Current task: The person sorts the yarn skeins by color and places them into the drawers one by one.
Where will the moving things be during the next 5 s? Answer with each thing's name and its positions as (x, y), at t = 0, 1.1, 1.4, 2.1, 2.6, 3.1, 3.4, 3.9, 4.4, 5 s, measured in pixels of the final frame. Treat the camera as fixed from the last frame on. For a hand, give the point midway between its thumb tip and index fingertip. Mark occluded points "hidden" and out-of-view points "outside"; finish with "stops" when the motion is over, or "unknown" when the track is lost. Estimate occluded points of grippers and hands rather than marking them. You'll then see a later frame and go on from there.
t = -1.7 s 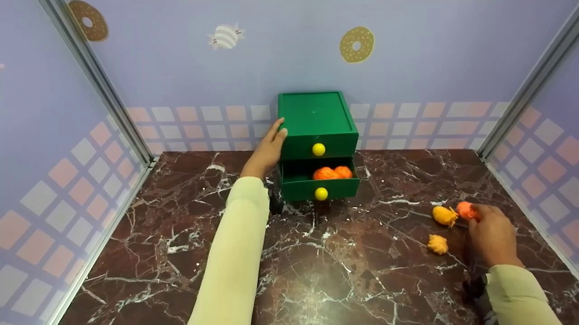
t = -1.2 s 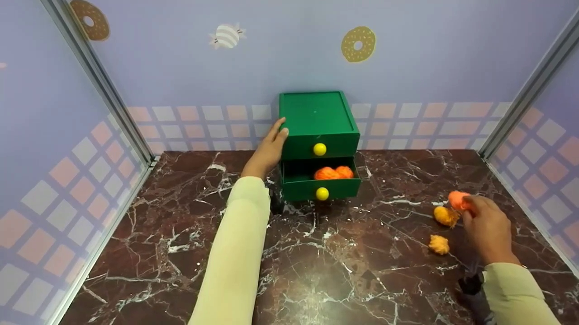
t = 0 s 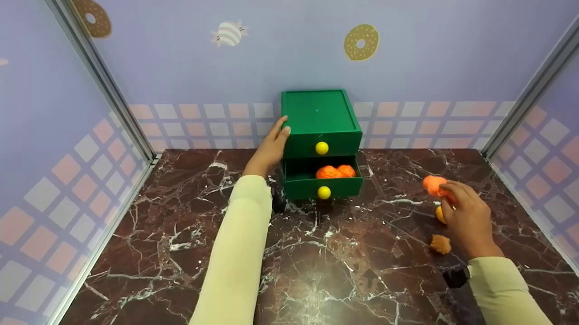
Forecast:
orange yarn skein: (434, 185) (413, 180) (408, 181) (394, 180) (385, 178) (373, 177) (366, 174) (359, 173) (351, 170) (342, 168)
right hand: (438, 189) (416, 184) (411, 183) (398, 184) (387, 182) (375, 181) (371, 179) (363, 177) (354, 175) (345, 172)

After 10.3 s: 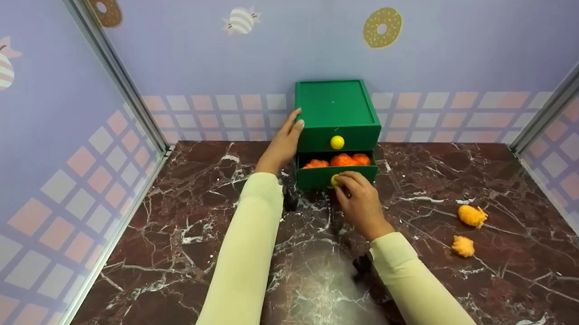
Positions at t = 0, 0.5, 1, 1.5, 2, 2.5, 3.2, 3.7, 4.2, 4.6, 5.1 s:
green drawer with yellow knob: (337, 176) (336, 171) (335, 166) (334, 162) stops
right hand: (331, 179) (331, 173) (330, 167) (329, 163) (329, 163) (330, 163) (336, 169) (330, 175) (326, 179) (326, 180) (328, 183)

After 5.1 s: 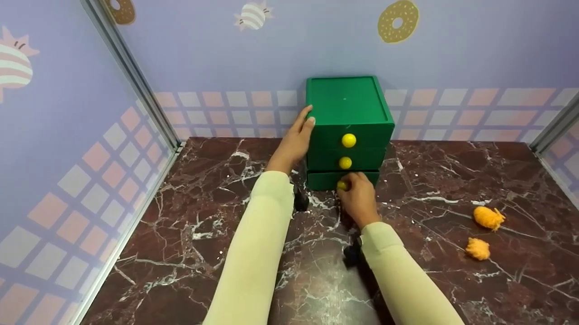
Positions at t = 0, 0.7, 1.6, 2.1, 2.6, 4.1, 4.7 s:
green drawer with yellow knob: (343, 181) (343, 187) (343, 195) (343, 200) stops
right hand: (338, 182) (338, 187) (338, 196) (339, 202) (339, 204) (365, 203) (388, 205)

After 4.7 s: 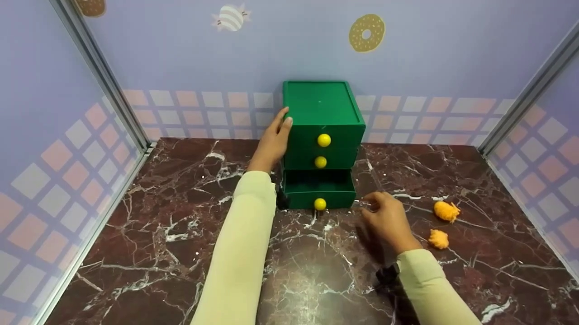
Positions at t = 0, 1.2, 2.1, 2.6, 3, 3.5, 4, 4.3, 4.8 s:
small yellow yarn skein: (438, 239) (438, 239) (438, 239) (438, 239) (436, 238) (428, 232) (414, 219) (404, 211) (393, 205)
right hand: (360, 202) (396, 203) (421, 219) (429, 234) (429, 237) (421, 231) (407, 218) (397, 210) (387, 203)

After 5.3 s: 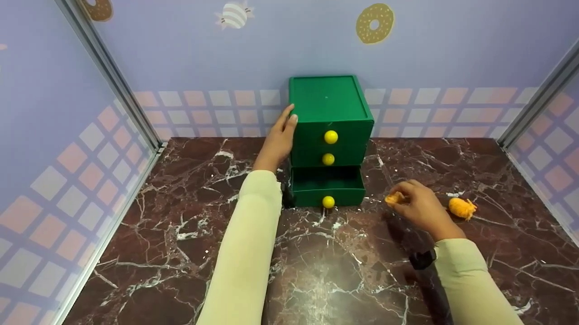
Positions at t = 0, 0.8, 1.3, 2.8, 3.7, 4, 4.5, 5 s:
small yellow yarn skein: (394, 198) (383, 190) (377, 184) (356, 179) (330, 188) stops
right hand: (387, 196) (377, 189) (371, 183) (360, 177) (372, 182) (380, 181) (393, 183) (404, 184)

